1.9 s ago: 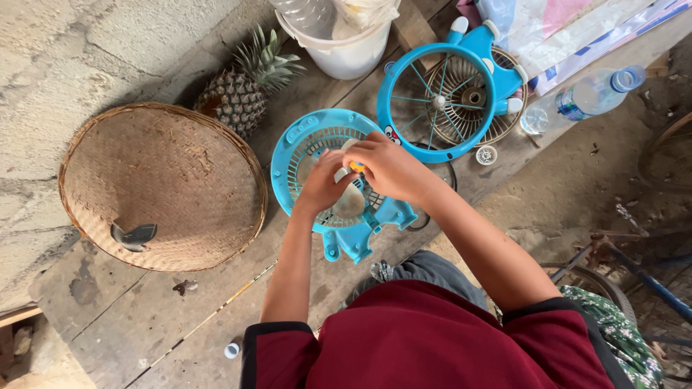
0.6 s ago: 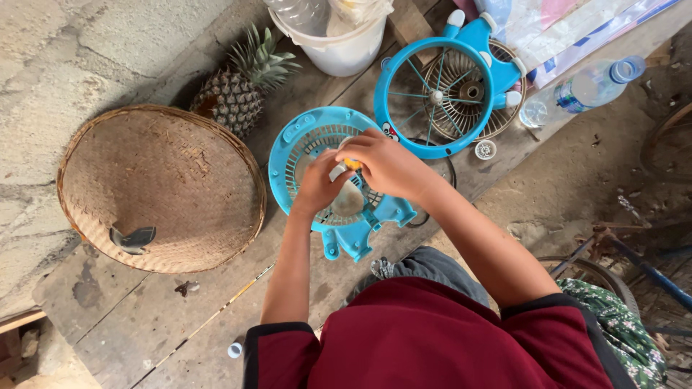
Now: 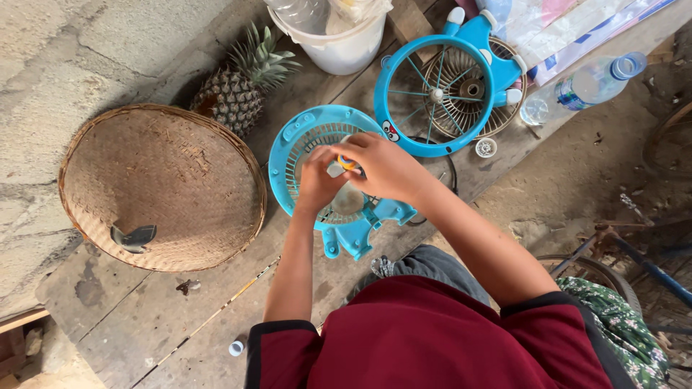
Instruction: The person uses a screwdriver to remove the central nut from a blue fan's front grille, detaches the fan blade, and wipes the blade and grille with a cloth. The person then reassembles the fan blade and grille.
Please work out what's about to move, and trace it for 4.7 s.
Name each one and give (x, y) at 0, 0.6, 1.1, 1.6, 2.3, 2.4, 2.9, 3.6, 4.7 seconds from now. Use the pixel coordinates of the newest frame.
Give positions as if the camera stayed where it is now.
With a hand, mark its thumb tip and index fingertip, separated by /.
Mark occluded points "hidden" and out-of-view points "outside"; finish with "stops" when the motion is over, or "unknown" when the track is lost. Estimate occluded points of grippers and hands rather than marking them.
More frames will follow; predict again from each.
right hand: (348, 176)/(333, 154) (341, 171)/(347, 155) (355, 171)/(335, 162) (361, 172)/(347, 170) (347, 174)/(339, 155) (345, 167)/(340, 151) (361, 172)/(339, 167) (348, 172)/(345, 152) (346, 171)/(346, 161)

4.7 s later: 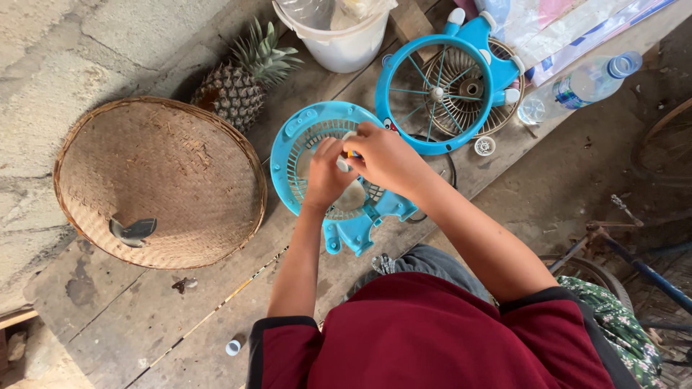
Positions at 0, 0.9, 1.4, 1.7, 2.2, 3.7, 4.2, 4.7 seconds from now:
orange and blue screwdriver: (351, 155) (360, 153) (380, 145) (385, 145) (388, 145) (449, 165) (377, 197) (366, 196)
left hand: (356, 163)/(351, 147) (359, 169)/(356, 146) (355, 159)/(354, 162) (356, 155)/(354, 159) (349, 155)/(353, 158) (382, 177)/(369, 140) (350, 214)/(318, 158) (336, 216)/(319, 163)
right hand: (350, 164)/(350, 154) (350, 166)/(349, 144) (370, 157)/(376, 136) (373, 156)/(381, 138) (374, 156)/(386, 141) (447, 161)/(458, 151) (365, 207)/(374, 191) (357, 200)/(365, 188)

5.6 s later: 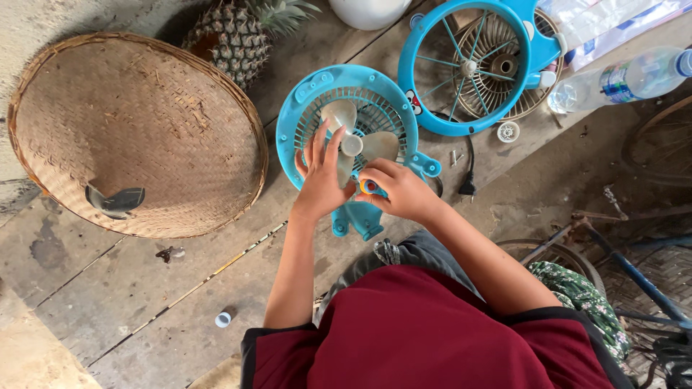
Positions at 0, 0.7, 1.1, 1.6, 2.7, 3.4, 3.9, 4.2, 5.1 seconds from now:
orange and blue screwdriver: (368, 187) (365, 180) (367, 176) (365, 193) (394, 165) (413, 104) (405, 112) stops
blue fan body with blade: (349, 139) (348, 139) (346, 139) (346, 140) (343, 142) (350, 137) (344, 147) (340, 152) (340, 152)
left hand: (357, 185)/(343, 128) (352, 179)/(330, 134) (352, 179)/(331, 134) (353, 179)/(330, 133) (350, 180)/(334, 145) (338, 121)/(309, 96) (324, 134)/(319, 112) (323, 141)/(320, 122) (327, 137)/(322, 117)
right hand: (358, 199)/(362, 179) (359, 195)/(359, 175) (359, 193)/(360, 175) (370, 206)/(356, 197) (388, 176)/(387, 160) (404, 108)/(416, 91) (403, 116)/(411, 101) (400, 118)/(408, 103) (395, 122)/(403, 106)

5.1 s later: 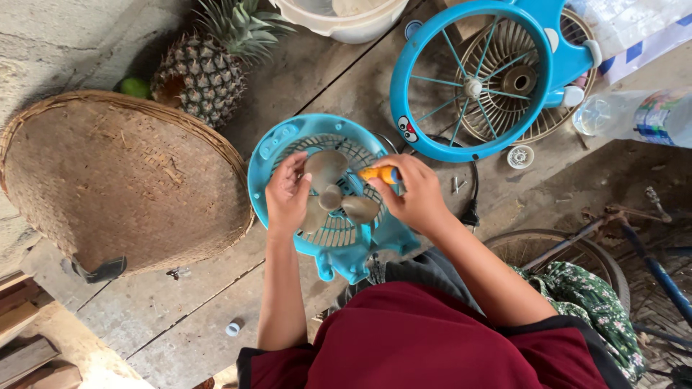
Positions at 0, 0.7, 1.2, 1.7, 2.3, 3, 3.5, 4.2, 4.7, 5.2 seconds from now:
orange and blue screwdriver: (377, 174) (373, 188) (367, 234) (371, 223) (384, 205) (381, 210) (380, 212) (373, 209) (367, 207) (375, 214)
left hand: (309, 177)/(303, 155) (326, 190)/(287, 151) (324, 222)/(303, 170) (327, 202)/(305, 160) (321, 210)/(308, 166) (324, 226)/(314, 180) (324, 228)/(313, 193) (327, 232)/(315, 198) (330, 235)/(311, 194) (325, 222)/(306, 182)
right hand: (372, 181)/(380, 166) (372, 189)/(379, 178) (367, 231)/(372, 223) (377, 231)/(381, 222) (388, 210)/(391, 200) (385, 211)/(388, 202) (383, 213)/(386, 205) (375, 213)/(381, 203) (371, 211)/(373, 200) (377, 215)/(384, 207)

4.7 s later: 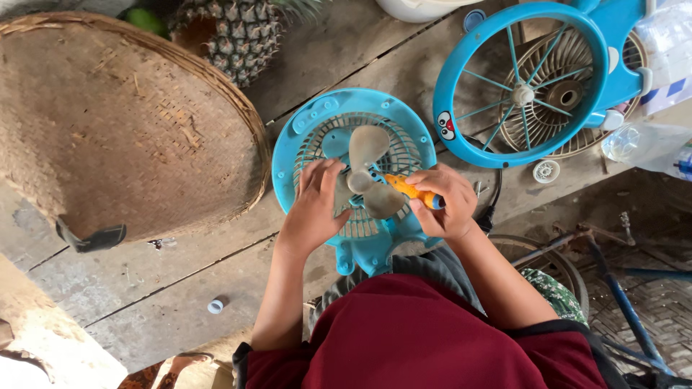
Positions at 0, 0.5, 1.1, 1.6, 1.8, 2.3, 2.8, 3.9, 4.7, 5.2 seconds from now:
orange and blue screwdriver: (411, 189) (422, 202) (444, 233) (444, 244) (442, 249) (427, 264) (412, 259) (442, 256) (439, 234) (431, 207)
blue fan body with blade: (355, 173) (356, 168) (356, 161) (357, 157) (357, 152) (356, 146) (361, 143) (358, 143) (349, 141) (344, 138)
left hand: (349, 213)/(340, 166) (344, 197)/(333, 150) (343, 182)/(335, 141) (345, 182)/(341, 142) (343, 177)/(338, 140) (353, 160)/(346, 109) (362, 153)/(355, 113) (356, 160)/(358, 111) (339, 158)/(340, 103) (328, 151)/(329, 103)
right hand: (413, 194)/(420, 183) (423, 199)/(434, 192) (443, 224)/(456, 220) (444, 232)/(458, 231) (443, 236)/(457, 234) (431, 248)/(440, 249) (418, 242)/(424, 242) (456, 239)/(466, 241) (442, 213)/(457, 213) (432, 188)/(448, 182)

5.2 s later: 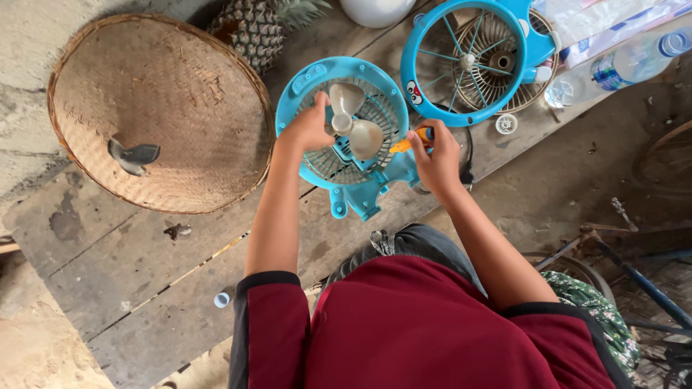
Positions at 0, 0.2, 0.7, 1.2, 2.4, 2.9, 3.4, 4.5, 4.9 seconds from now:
orange and blue screwdriver: (410, 142) (411, 141) (416, 140) (417, 133) (445, 87) (428, 122) (415, 132) (415, 132) hidden
left hand: (330, 141)/(328, 104) (328, 142)/(324, 104) (328, 143)/(324, 105) (334, 150)/(329, 109) (306, 104)/(280, 72) (299, 97)/(293, 88) (313, 98)/(308, 80) (334, 125)/(328, 107) (322, 130)/(317, 114)
right hand: (409, 133)/(421, 128) (414, 129)/(423, 130) (426, 124)/(428, 128) (418, 125)/(428, 122) (456, 89)/(465, 85) (430, 131)/(438, 120) (367, 155)/(395, 104) (358, 122)/(348, 109) (372, 129)/(363, 101)

